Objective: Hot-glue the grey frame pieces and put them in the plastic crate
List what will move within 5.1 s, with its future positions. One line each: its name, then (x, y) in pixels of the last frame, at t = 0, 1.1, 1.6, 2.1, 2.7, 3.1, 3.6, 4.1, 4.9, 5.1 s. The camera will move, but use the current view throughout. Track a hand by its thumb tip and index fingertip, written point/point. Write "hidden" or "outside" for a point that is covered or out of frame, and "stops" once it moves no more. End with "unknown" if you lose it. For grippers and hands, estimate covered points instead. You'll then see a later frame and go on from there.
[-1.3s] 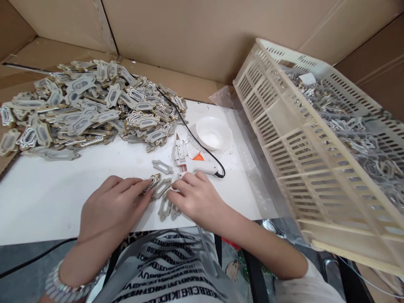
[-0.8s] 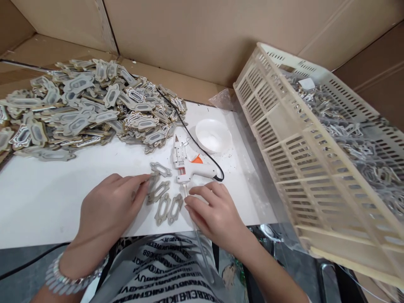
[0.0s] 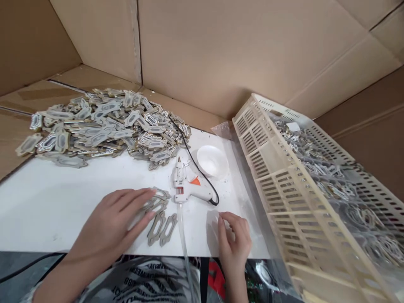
small translucent film inserts: hidden hidden (124, 189) (132, 200) (147, 207) (124, 196) (119, 211) (116, 211) (120, 212) (134, 213)
left hand: (150, 211)/(158, 193) (124, 195)/(118, 182) (115, 185)/(116, 186) (119, 193)/(122, 192) (147, 200)/(147, 203) (116, 194)/(111, 190) (108, 209)/(107, 206) (108, 207)/(107, 204) (112, 211)/(113, 208) (131, 210)/(131, 211)
right hand: (221, 217)/(218, 216) (217, 220)/(214, 217) (221, 221)/(218, 218) (187, 214)/(180, 214) (149, 207)/(150, 205) (168, 202)/(160, 203) (152, 204)/(148, 208) (148, 203)/(146, 207) (148, 196)/(146, 200) (136, 211)/(135, 214)

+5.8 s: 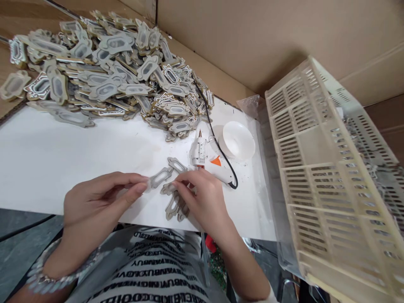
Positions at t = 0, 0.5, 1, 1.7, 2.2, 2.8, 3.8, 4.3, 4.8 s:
small translucent film inserts: (146, 185) (146, 186) (155, 190) (164, 193) (172, 196) (190, 212) (153, 193) (178, 206) (172, 200)
left hand: (139, 181)/(145, 179) (139, 181)/(146, 180) (156, 183)/(152, 185) (163, 186)/(161, 188) (169, 190)/(173, 192) (184, 206)/(185, 210) (147, 186)/(153, 188) (172, 200)/(170, 208) (182, 209)/(178, 218)
right hand: (175, 180)/(173, 187) (174, 178)/(178, 190) (154, 196)/(157, 199) (173, 188)/(175, 200) (280, 195)/(268, 217) (187, 221)/(182, 209) (175, 201)/(171, 208) (184, 201)/(170, 201) (183, 218)/(179, 222)

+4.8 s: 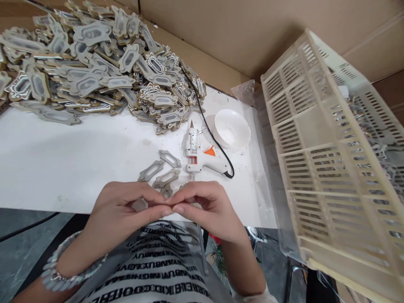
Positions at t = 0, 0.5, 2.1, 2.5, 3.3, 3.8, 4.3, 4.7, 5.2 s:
white hot glue gun: (203, 156) (203, 156) (203, 156) (203, 156) (203, 156) (200, 154) (235, 128) (259, 111) (259, 121)
grey frame piece: (151, 171) (151, 171) (151, 171) (151, 171) (148, 170) (147, 169) (196, 93) (200, 130) (204, 141)
left hand: (171, 200)/(166, 209) (150, 184)/(146, 186) unknown
right hand: (169, 208)/(164, 212) (191, 194)/(181, 195) (186, 160)/(177, 171) (177, 157)/(175, 171) (194, 154)/(184, 154) (218, 166)/(207, 145) (224, 149)/(225, 126) (220, 125)/(226, 111) (216, 135)/(221, 120)

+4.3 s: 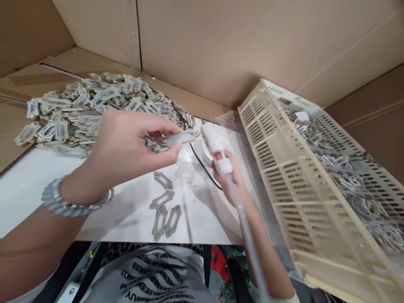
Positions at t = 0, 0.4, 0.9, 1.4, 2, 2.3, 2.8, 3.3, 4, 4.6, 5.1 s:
white hot glue gun: (218, 153) (232, 140) (233, 146) (238, 145) (208, 165) (207, 165) (206, 165) (209, 164) (208, 168) (203, 170) (205, 172)
grey frame piece: (182, 138) (189, 158) (193, 166) (183, 150) (169, 137) (169, 137) (169, 137) (170, 136) (165, 132) stops
left hand: (178, 141)/(179, 139) (191, 161)/(192, 156) (196, 164)/(195, 168) (185, 154)/(181, 158) (171, 137)/(170, 136) (173, 138)/(169, 139) (174, 138)/(168, 140) (174, 138)/(168, 140) (170, 131)/(164, 137) stops
right hand: (211, 170)/(211, 151) (203, 153)/(210, 140) (203, 160)/(207, 147) (207, 160)/(208, 151) (199, 173)/(197, 170) (197, 174)/(196, 171) (199, 174)/(196, 171) (201, 171)/(200, 172) (199, 176)/(198, 176) (198, 180)/(195, 179) (200, 180)/(197, 180)

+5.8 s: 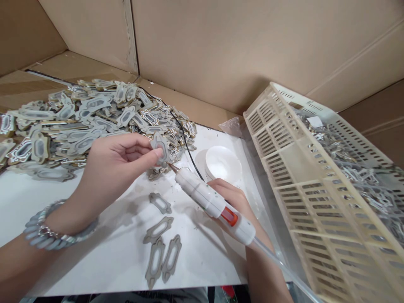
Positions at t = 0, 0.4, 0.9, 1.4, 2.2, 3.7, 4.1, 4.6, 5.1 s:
white hot glue gun: (211, 202) (217, 184) (217, 183) (236, 174) (223, 192) (229, 182) (250, 180) (255, 187) (266, 182)
grey frame piece: (160, 151) (151, 145) (127, 128) hidden hidden hidden hidden hidden hidden
grey frame piece: (160, 203) (160, 203) (160, 203) (160, 204) (170, 148) (178, 166) (197, 193) (198, 210) (179, 172)
left hand: (162, 152)/(155, 158) (160, 146)/(156, 147) (140, 125)/(137, 127) (148, 201)/(155, 201) (159, 156)/(164, 152) (172, 172)/(177, 172) (192, 198)/(199, 199) (193, 182)/(196, 201) (184, 180)/(186, 162)
right hand: (206, 206)/(202, 208) (210, 192)/(214, 198) (211, 190)/(216, 198) (214, 187)/(216, 184) (208, 198)/(218, 203) (209, 191)/(212, 188) (204, 201)/(219, 188) (205, 211)/(217, 195) (224, 191)/(220, 187)

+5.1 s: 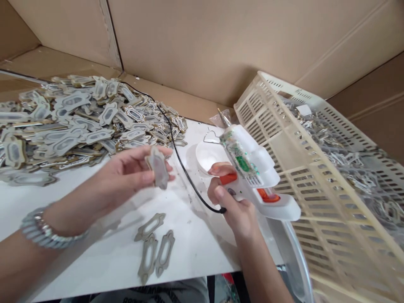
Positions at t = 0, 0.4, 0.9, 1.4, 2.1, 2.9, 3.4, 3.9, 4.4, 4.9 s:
white hot glue gun: (251, 173) (204, 198) (202, 197) (201, 197) (202, 196) (218, 181) (221, 175) (225, 176) (226, 175) (201, 189)
grey frame piece: (158, 167) (135, 151) (135, 154) (137, 155) (135, 153) (134, 136) hidden hidden hidden hidden
grey frame piece: (150, 226) (150, 226) (150, 226) (150, 226) (150, 226) (150, 226) (151, 225) (153, 203) (154, 185) (153, 154)
left hand: (164, 176)/(170, 157) (148, 158)/(133, 140) (148, 161)/(137, 148) (147, 160)/(136, 149) (146, 159)/(132, 149) (140, 135)/(128, 123) (135, 214)/(171, 217) unknown
right hand: (210, 184)/(208, 181) (187, 202)/(188, 202) (186, 203)/(189, 203) (186, 201)/(191, 205) (189, 199)/(193, 203) (193, 190)/(202, 192) (196, 185)/(205, 190) (198, 186)/(207, 192) (198, 186)/(204, 188) (191, 197)/(192, 199)

